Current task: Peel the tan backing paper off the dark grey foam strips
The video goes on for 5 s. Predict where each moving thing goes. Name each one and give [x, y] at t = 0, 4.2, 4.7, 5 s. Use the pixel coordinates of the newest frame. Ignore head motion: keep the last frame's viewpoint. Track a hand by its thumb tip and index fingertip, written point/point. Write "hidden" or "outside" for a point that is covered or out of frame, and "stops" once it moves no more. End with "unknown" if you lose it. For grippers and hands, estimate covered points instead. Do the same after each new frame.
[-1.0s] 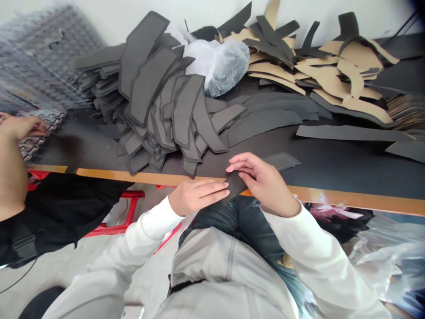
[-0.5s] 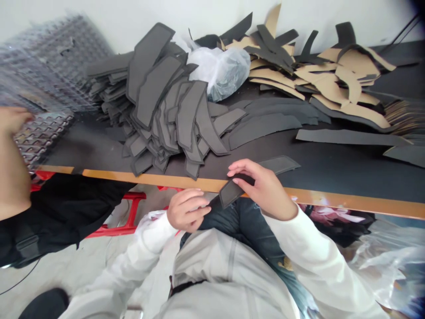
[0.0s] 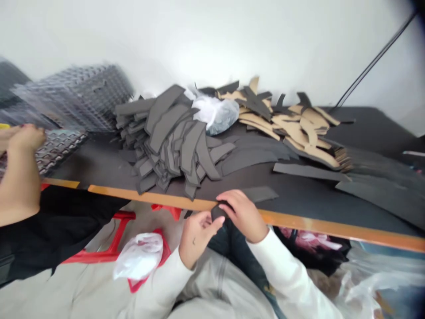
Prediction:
dark grey layered foam panel: [240, 199] [141, 106] stops
left hand: [220, 215]/[218, 225] [178, 156]/[177, 139] [188, 168]/[190, 149] [187, 169]/[192, 153]
right hand: [221, 204]/[216, 200] [242, 183]/[247, 194] [241, 181]/[247, 194] [273, 174]/[273, 169]

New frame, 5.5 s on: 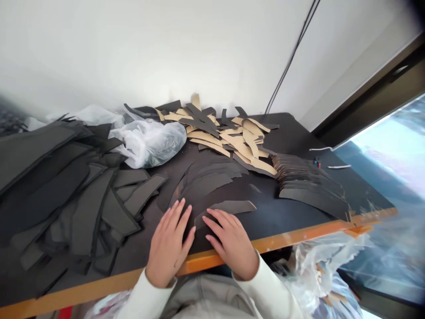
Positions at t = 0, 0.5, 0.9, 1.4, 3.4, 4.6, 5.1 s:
dark grey adhesive foam strip: [227, 208] [262, 214] [261, 219] [229, 216] [198, 266] hidden [244, 250]
curved black base piece: hidden [211, 222] [213, 216] [215, 210] stops
tan backing paper: hidden hidden hidden hidden [193, 223] [369, 267] hidden
left hand: [191, 226]/[193, 208] [180, 248]/[191, 234] [196, 245]/[204, 236] [211, 240]/[210, 252] [191, 240]/[200, 246] unknown
right hand: [211, 232]/[203, 217] [238, 216]/[243, 212] [237, 234]/[236, 231] [216, 252]/[214, 246] unknown

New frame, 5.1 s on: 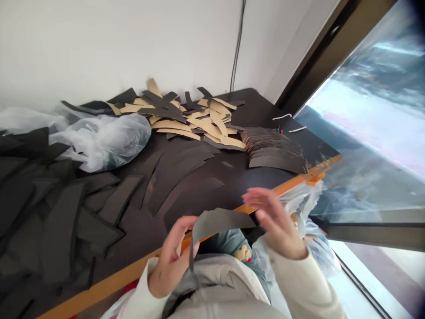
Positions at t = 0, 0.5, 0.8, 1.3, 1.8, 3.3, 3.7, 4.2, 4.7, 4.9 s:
dark grey adhesive foam strip: [211, 221] [191, 205] [186, 198] [186, 198] [186, 198] [185, 202] [190, 200] [188, 199] [195, 195] [196, 195]
left hand: [197, 239]/[197, 223] [166, 218]/[169, 216] [172, 211]/[171, 213] [172, 207]/[174, 209] [172, 208]/[175, 212] [173, 208]/[166, 212] [184, 214]/[181, 196] [207, 226]/[194, 199] [206, 223]/[196, 199] [205, 222]/[196, 198]
right hand: [258, 207]/[255, 193] [204, 196]/[207, 184] [197, 187]/[199, 181] [198, 186]/[198, 187] [197, 186]/[198, 188] [201, 188]/[191, 192] [202, 190]/[192, 192] [207, 185]/[214, 162] [212, 188]/[216, 178] [213, 188]/[219, 179]

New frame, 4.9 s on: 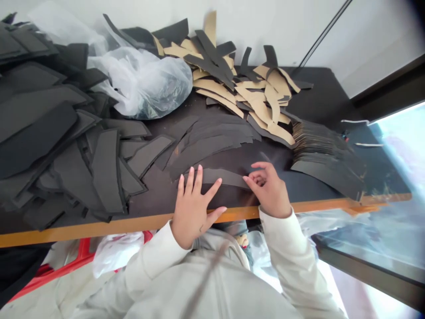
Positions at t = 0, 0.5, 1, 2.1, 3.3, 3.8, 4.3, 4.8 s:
dark grey adhesive foam strip: [223, 176] [216, 177] [211, 183] outside outside stops
curved black base piece: [223, 177] [223, 177] [211, 184] outside hidden hidden outside outside
dark grey adhesive foam strip: [327, 175] [327, 175] [327, 175] [327, 175] [335, 176] [327, 178] [241, 187] [230, 189]
curved black base piece: hidden hidden hidden [226, 162] [222, 193] [240, 192] stops
left hand: [224, 206]/[222, 179] [223, 206]/[221, 179] [205, 218]/[203, 189] outside [184, 193]/[200, 182] [208, 203]/[213, 192] [211, 196]/[205, 205] [212, 198]/[200, 207]
right hand: [244, 176]/[252, 168] [232, 187]/[232, 167] [223, 195]/[222, 175] [228, 167]/[222, 158] [299, 166]/[304, 162] [292, 171]/[299, 160] [211, 201]/[214, 185] [205, 209]/[210, 205]

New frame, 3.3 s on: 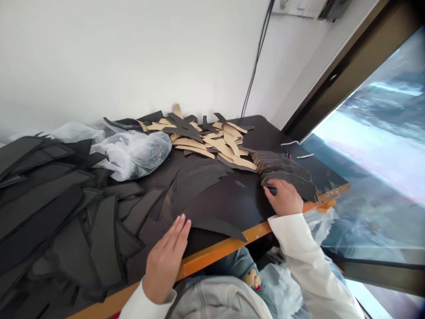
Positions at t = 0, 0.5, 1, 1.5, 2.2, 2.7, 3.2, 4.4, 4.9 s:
dark grey adhesive foam strip: [291, 187] [280, 191] [222, 216] [215, 220] [210, 218] [195, 250] [200, 261] hidden [206, 228]
curved black base piece: [209, 225] [219, 219] stops
tan backing paper: hidden hidden hidden hidden [184, 221] [193, 212] [193, 231] [334, 232] hidden
left hand: [180, 237]/[191, 221] [203, 240]/[205, 229] [203, 231]/[201, 242] [203, 232]/[197, 245] [164, 234]/[156, 228] [178, 238]/[181, 244] [176, 252]/[187, 263] unknown
right hand: [266, 186]/[269, 182] [259, 192]/[259, 182] [205, 237]/[203, 221] [201, 246]/[204, 240] [242, 225]/[234, 221] [204, 311]/[202, 289] [205, 234]/[206, 234] [332, 224]/[338, 224] [264, 227]/[264, 215]

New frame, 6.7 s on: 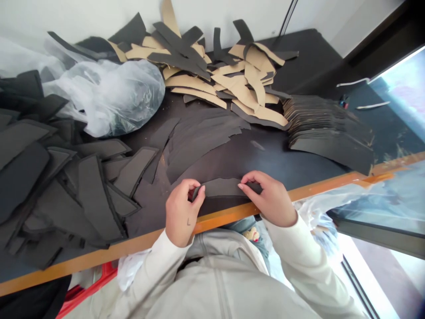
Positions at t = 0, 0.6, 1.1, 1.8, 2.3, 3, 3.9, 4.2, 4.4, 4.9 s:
dark grey adhesive foam strip: [222, 187] [221, 188] [216, 190] [215, 189] [237, 190] [240, 188] [229, 193] [229, 193] [229, 193] [235, 196]
curved black base piece: [224, 191] [224, 191] [224, 191] [224, 191] [224, 191] [224, 191] [224, 191] [224, 191] [224, 191] [234, 203]
left hand: [201, 188]/[199, 189] [201, 188]/[201, 189] [196, 189]/[191, 190] [193, 189]/[184, 193] [235, 215]/[227, 180] unknown
right hand: [242, 183]/[243, 186] [243, 184]/[231, 180] [242, 184]/[231, 180] [241, 184]/[232, 179] [253, 176]/[259, 158] [259, 183]/[265, 192] [229, 217]/[234, 185] [253, 221]/[263, 193] [293, 219]/[299, 191] [288, 190]/[290, 164]

